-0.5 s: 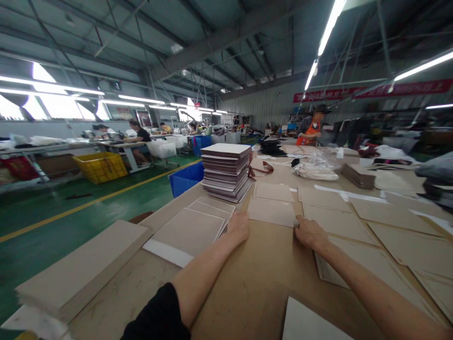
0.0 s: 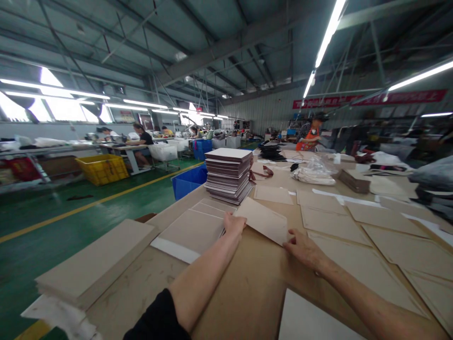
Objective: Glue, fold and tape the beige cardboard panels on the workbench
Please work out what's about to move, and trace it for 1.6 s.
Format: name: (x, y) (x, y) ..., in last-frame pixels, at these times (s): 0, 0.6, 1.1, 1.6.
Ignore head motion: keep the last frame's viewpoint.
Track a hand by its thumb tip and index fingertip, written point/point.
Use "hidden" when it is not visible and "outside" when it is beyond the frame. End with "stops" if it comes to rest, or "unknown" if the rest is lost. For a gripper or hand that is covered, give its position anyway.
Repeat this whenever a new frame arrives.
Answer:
beige cardboard panel: (263, 221) (309, 213) outside outside
left hand: (244, 211)/(241, 210) (336, 241)/(302, 201) (324, 322)/(325, 310) outside

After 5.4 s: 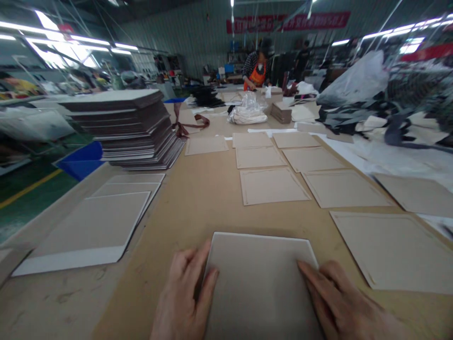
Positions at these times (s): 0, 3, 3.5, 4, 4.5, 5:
beige cardboard panel: (260, 288) (59, 286) (77, 269) (54, 282) (40, 287) (40, 287)
white backing board: (260, 293) (71, 296) (81, 282) (48, 299) (27, 305) (27, 305)
left hand: (211, 270)/(212, 246) outside outside outside (194, 228)/(192, 209) (207, 240)/(210, 216)

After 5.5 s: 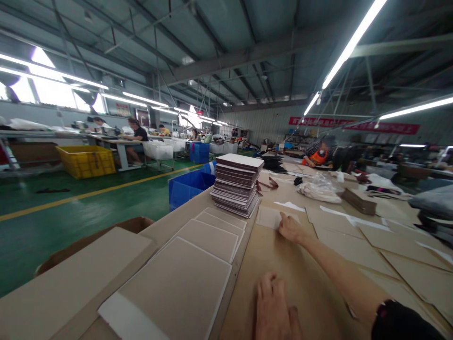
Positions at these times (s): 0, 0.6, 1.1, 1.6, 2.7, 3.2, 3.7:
beige cardboard panel: (273, 218) (279, 252) (286, 253) (281, 239) hidden hidden hidden
left hand: (290, 318)/(288, 284) (270, 294)/(255, 266) (268, 293)/(256, 264) (279, 295)/(266, 258) unknown
right hand: (278, 224)/(279, 215) (317, 247)/(315, 237) (309, 255)/(312, 244) (306, 250)/(316, 237) unknown

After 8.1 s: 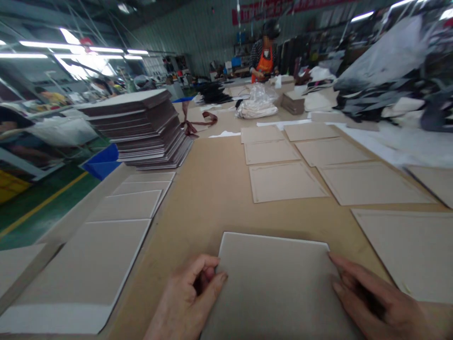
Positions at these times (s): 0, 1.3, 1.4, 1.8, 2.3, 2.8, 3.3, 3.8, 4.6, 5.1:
beige cardboard panel: (276, 288) (289, 313) (289, 315) (293, 316) (284, 305) (205, 153) (205, 163) stops
beige cardboard panel: (285, 182) (285, 182) (285, 182) (285, 182) (285, 182) (285, 182) (285, 182) (285, 182) (284, 171) (285, 165)
white backing board: (276, 295) (276, 295) (276, 295) (283, 295) (283, 268) (213, 161) (208, 167) stops
left hand: (226, 272)/(225, 276) (253, 339)/(264, 309) outside/(257, 308) outside/(258, 316) (222, 332)/(235, 296) (180, 230)/(182, 220) (203, 239)/(206, 232) (212, 217)/(222, 216) (262, 200)/(259, 202) (219, 187)/(215, 213)
right hand: (337, 284)/(330, 262) (345, 285)/(305, 257) (349, 271)/(319, 251) (328, 250)/(317, 236) (326, 262)/(315, 217) (226, 140)/(231, 131) (225, 152)/(229, 148) (314, 174)/(309, 171) (306, 170)/(326, 151) (336, 172)/(351, 135)

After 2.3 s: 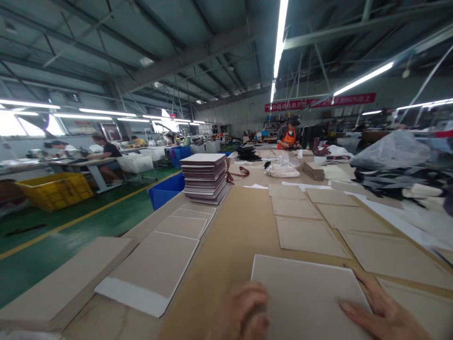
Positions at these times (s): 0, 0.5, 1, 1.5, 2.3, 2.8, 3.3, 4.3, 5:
beige cardboard panel: (308, 302) (248, 197) (241, 204) stops
beige cardboard panel: (309, 236) (309, 236) (309, 236) (309, 236) (308, 223) (307, 214) (337, 244) outside outside
white backing board: (309, 309) (251, 204) (242, 208) stops
left hand: (265, 315)/(271, 302) (227, 248)/(226, 243) (239, 265)/(241, 259) (252, 244)/(256, 248) (289, 243)/(286, 246) (266, 219)/(262, 235) (290, 237)/(284, 250) (264, 301)/(252, 281) (259, 298)/(259, 293)
right hand: (343, 295)/(336, 267) (263, 191)/(266, 185) (257, 199)/(261, 196) (335, 233)/(332, 229) (326, 226)/(344, 214) (335, 221)/(343, 204) (309, 285)/(294, 266) outside/(378, 329) outside/(361, 335)

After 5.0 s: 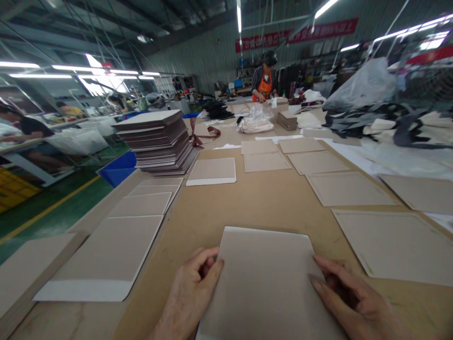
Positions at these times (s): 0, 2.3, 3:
left hand: (223, 261)/(226, 254) (222, 258)/(226, 240) (238, 285)/(246, 266)
right hand: (318, 281)/(313, 261) (315, 282)/(293, 264) (321, 250)/(311, 246)

